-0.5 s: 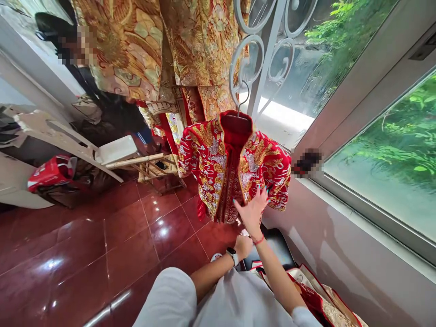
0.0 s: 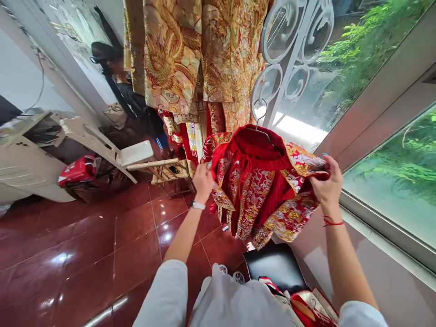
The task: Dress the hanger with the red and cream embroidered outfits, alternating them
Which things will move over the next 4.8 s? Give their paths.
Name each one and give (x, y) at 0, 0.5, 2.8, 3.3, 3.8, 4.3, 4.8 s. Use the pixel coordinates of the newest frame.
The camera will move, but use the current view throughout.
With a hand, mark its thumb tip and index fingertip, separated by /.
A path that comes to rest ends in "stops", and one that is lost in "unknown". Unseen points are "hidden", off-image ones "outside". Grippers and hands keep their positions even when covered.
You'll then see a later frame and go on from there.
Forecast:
red embroidered jacket: (279, 191) (285, 200) (346, 296) stops
red embroidered skirt: (247, 191) (247, 191) (245, 177) (245, 180) (245, 179) (247, 182) (245, 179)
left hand: (207, 167)/(208, 158) (205, 155)/(208, 148) (246, 203)/(247, 209) (237, 209)/(235, 205) (238, 186)/(238, 190) (242, 190)/(236, 199) (245, 191)/(237, 200)

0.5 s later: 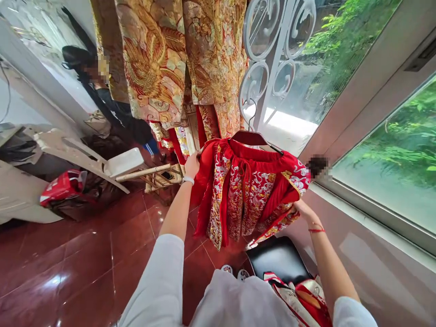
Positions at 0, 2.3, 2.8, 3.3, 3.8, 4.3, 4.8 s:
red embroidered jacket: (283, 200) (352, 307) stops
left hand: (198, 159)/(201, 152) (244, 204)/(246, 210) (236, 211)/(233, 208) (234, 189)/(235, 193) (239, 193)/(234, 203) (242, 194)/(235, 204) (213, 187)/(210, 196)

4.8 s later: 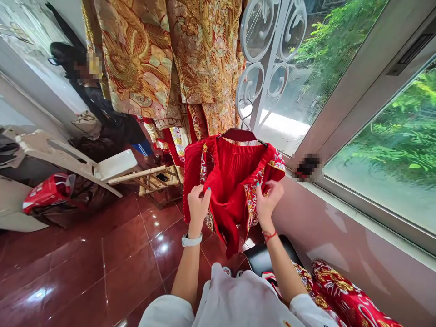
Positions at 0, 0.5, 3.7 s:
red embroidered skirt: (233, 186) (241, 186) (233, 250)
left hand: (209, 188)/(207, 197) (204, 162)/(210, 150) (195, 254)/(205, 238)
right hand: (256, 185)/(260, 184) (280, 159)/(273, 156) (264, 241)/(260, 242)

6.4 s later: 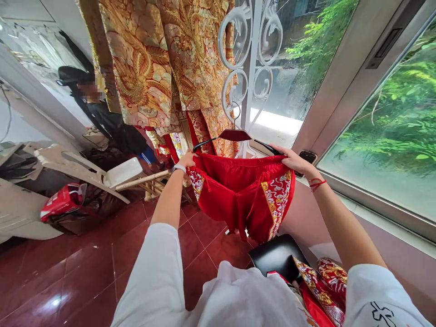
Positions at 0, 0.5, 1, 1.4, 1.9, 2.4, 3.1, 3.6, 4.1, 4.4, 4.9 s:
red embroidered skirt: (242, 193) (232, 192) (238, 196) (250, 193) (250, 187) (245, 188) (244, 181) (234, 183) (232, 180) (232, 182) (235, 183)
left hand: (194, 166)/(198, 159) (191, 151)/(196, 145) (207, 145)/(214, 141) (209, 149)/(215, 144) (209, 148)/(212, 145) (212, 149)/(215, 146) (215, 150)/(217, 148) (213, 157)/(217, 137) (218, 191)/(214, 176) (225, 217)/(224, 205) (233, 226)/(238, 228)
right hand: (283, 165)/(265, 147) (284, 167)/(266, 149) (283, 170)/(274, 152) (303, 165)/(289, 165) (311, 161)/(293, 159) (294, 128)/(288, 124) (274, 120)/(260, 120) (263, 168)/(253, 167) (233, 196)/(231, 190) (229, 206)/(230, 205) (237, 221)/(235, 221)

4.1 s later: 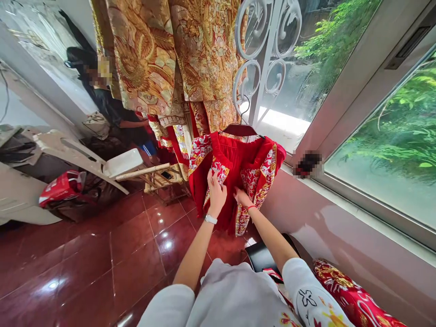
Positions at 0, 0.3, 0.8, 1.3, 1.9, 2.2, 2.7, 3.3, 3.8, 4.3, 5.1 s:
left hand: (221, 187)/(218, 172) (226, 213)/(225, 201) (234, 222)/(238, 225) (229, 226)/(232, 220) (231, 189)/(232, 187) (214, 206)/(217, 208) (235, 211)/(239, 217) (217, 141)/(210, 137) (230, 171)/(232, 164) (234, 182)/(232, 178) (229, 214)/(233, 214)
right hand: (234, 193)/(233, 187) (230, 203)/(231, 201) (239, 217)/(237, 218) (241, 202)/(240, 206) (238, 210)/(235, 215) (238, 209)/(235, 212) (246, 183)/(244, 187) (262, 153)/(270, 140) (281, 153)/(279, 145) (239, 174)/(235, 167) (231, 204)/(229, 197)

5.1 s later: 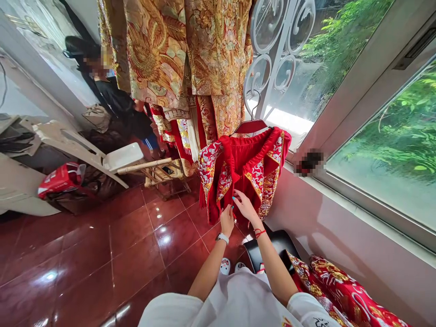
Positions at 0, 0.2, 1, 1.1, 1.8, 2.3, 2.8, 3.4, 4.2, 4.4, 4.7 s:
red embroidered skirt: (242, 173) (243, 174) (239, 174) (239, 174) (240, 172) (241, 175) (244, 175) (237, 176) (243, 184) (241, 188) (241, 185)
left hand: (230, 208)/(234, 208) (230, 214)/(234, 212) (230, 211)/(231, 213) (231, 211)/(233, 214) (231, 211)/(233, 207) (225, 216)/(229, 218) (231, 225)/(231, 230) (257, 230)/(257, 235) (231, 290)/(223, 309) (226, 273)/(222, 287) (237, 208)/(229, 194)
right hand: (234, 198)/(231, 191) (231, 199)/(228, 194) (243, 191)/(241, 184) (239, 187)/(239, 181) (237, 180)/(236, 179) (231, 183)/(233, 181) (235, 190)/(234, 191) (245, 196)/(245, 198) (242, 150)/(246, 154) (235, 153)/(242, 157) (238, 157)/(245, 160)

